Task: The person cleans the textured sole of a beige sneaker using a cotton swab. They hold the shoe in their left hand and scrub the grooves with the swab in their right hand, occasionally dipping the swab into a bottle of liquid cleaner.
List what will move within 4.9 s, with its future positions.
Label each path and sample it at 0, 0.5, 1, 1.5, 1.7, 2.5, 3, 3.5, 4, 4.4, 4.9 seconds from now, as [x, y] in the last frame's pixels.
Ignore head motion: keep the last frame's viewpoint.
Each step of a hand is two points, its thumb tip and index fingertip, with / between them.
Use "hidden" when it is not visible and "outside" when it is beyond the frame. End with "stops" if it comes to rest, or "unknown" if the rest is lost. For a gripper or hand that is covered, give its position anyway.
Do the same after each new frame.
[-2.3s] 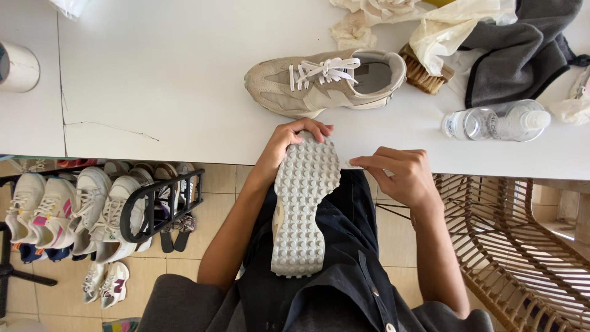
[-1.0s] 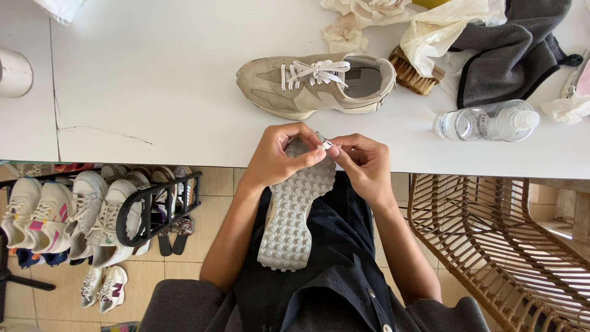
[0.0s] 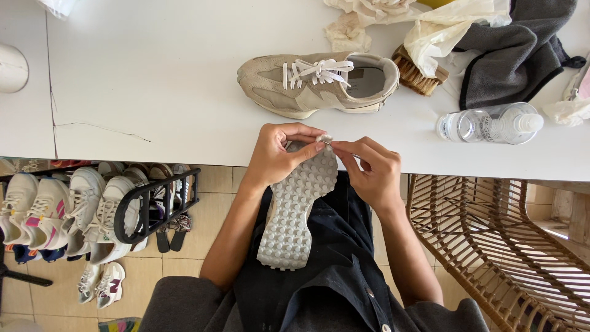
white cotton swab: [326, 142] [326, 150] [329, 168] [310, 168] [320, 173] [319, 176] [322, 175] [319, 177] [319, 175] [321, 173] [324, 182]
left hand: [325, 149]/[325, 135] [326, 148]/[321, 142] [296, 122]/[322, 124] [291, 141]/[299, 151] [297, 139]/[302, 150] [311, 143]/[314, 155] [307, 141]/[310, 153] [307, 141]/[310, 153] [306, 141]/[309, 154] [308, 141]/[310, 154] [311, 143]/[314, 155]
right hand: [337, 147]/[334, 144] [330, 154]/[326, 151] [328, 168]/[327, 166] [310, 168]/[309, 167] [326, 173]/[321, 171] [340, 186]/[325, 179] [331, 176]/[328, 179] [333, 175]/[327, 180] [332, 173]/[323, 177] [330, 173]/[326, 177] [334, 179]/[328, 184]

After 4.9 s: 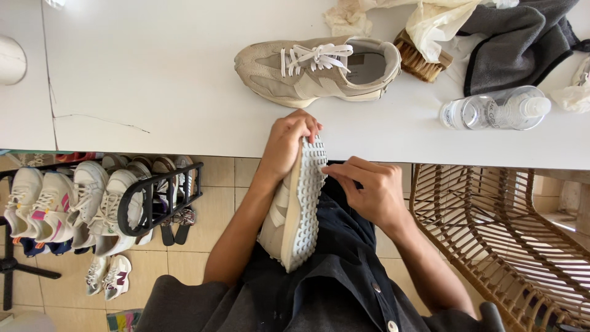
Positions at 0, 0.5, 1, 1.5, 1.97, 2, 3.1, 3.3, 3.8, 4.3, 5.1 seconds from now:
white cotton swab: [323, 171] [321, 167] [322, 168] [332, 164] [319, 170] [319, 172] [327, 173] [319, 169] [320, 168] [320, 167] [326, 157]
right hand: [333, 167]/[327, 172] [334, 166]/[329, 171] [334, 167]/[327, 169] [344, 163]/[335, 164] [334, 169]/[327, 174] [334, 171]/[326, 175] [337, 175]/[330, 177] [331, 169]/[326, 173] [332, 168]/[328, 173] [329, 167]/[326, 171] [334, 151]/[331, 157]

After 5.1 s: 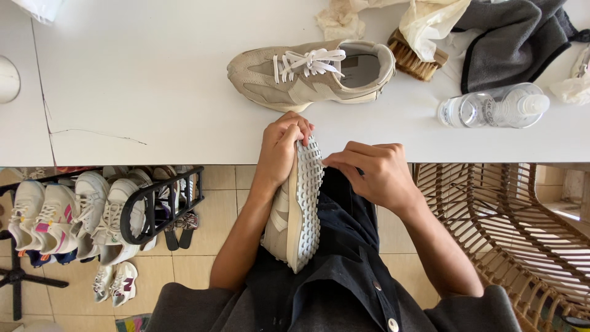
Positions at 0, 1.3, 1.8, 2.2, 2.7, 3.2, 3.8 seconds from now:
white cotton swab: [324, 163] [315, 168] [313, 170] [318, 163] [313, 164] [320, 161] [335, 153]
right hand: [331, 157]/[329, 162] [321, 162]/[316, 169] [320, 163]/[315, 169] [330, 164]/[323, 167] [336, 176]/[318, 172] [328, 161]/[323, 160] [343, 156]/[338, 151]

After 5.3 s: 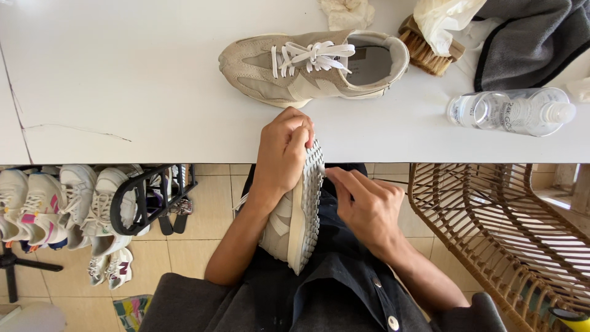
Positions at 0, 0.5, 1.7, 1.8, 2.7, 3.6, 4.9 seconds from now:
white cotton swab: [324, 172] [317, 169] [312, 172] [313, 174] [326, 166] [327, 168] [344, 156]
left hand: [304, 132]/[308, 152] [304, 131]/[308, 151] [303, 130]/[307, 150] [304, 132]/[308, 150] [304, 129]/[309, 148] [303, 130]/[308, 149] [343, 168]/[340, 156]
right hand: [336, 175]/[330, 176] [332, 175]/[326, 176] [327, 179]/[320, 180] [332, 178]/[320, 178] [334, 169]/[329, 169] [335, 170]/[330, 169] [350, 157]/[349, 154]

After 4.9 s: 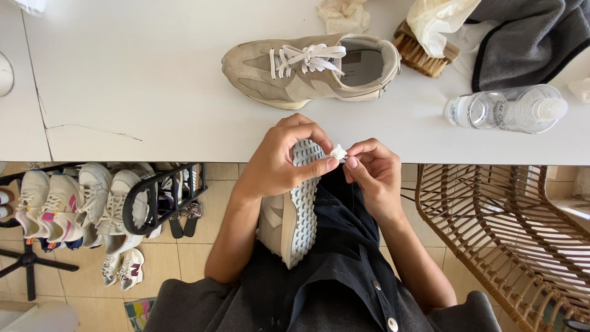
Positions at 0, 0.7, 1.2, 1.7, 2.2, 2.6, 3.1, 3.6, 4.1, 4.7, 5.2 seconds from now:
beige sneaker with studded sole: [290, 198] [290, 199] [288, 200] [287, 198] [288, 197] [288, 196] [295, 191] [296, 188] [296, 186] [299, 185] [304, 190]
white cotton swab: [339, 154] [337, 150] [340, 143] [332, 141] [332, 142] [322, 144] [323, 156] [317, 150] [323, 146] [332, 159] [326, 167]
left hand: [337, 164]/[334, 153] [335, 156]/[334, 145] [333, 162]/[328, 148] [333, 152]/[330, 137] [327, 145]/[327, 141] [326, 152]/[320, 147] [306, 122]/[329, 127] [313, 124]/[323, 134] [316, 124]/[325, 134] [312, 119]/[319, 133] [318, 122]/[320, 138]
right hand: [347, 156]/[347, 153] [337, 158]/[342, 147] [341, 147]/[345, 141] [346, 150]/[341, 145] [337, 145]/[332, 145] [327, 145]/[323, 143] [337, 157]/[324, 155] [330, 145]/[324, 154] [334, 139]/[327, 149] [346, 156]/[333, 159] [356, 181]/[332, 170]

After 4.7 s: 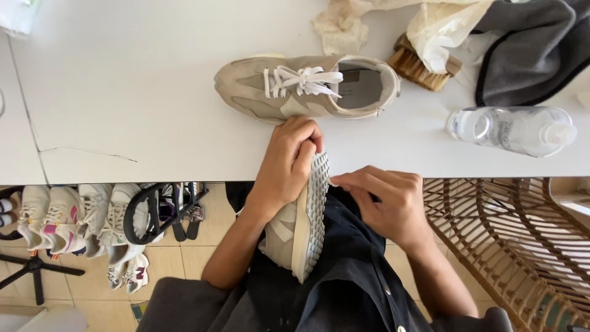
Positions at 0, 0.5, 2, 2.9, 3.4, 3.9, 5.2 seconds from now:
right hand: [346, 179]/[333, 182] [357, 205]/[332, 193] [344, 187]/[333, 191] [341, 189]/[328, 192] [340, 185]/[327, 191] [343, 188]/[326, 191] [353, 173]/[347, 177]

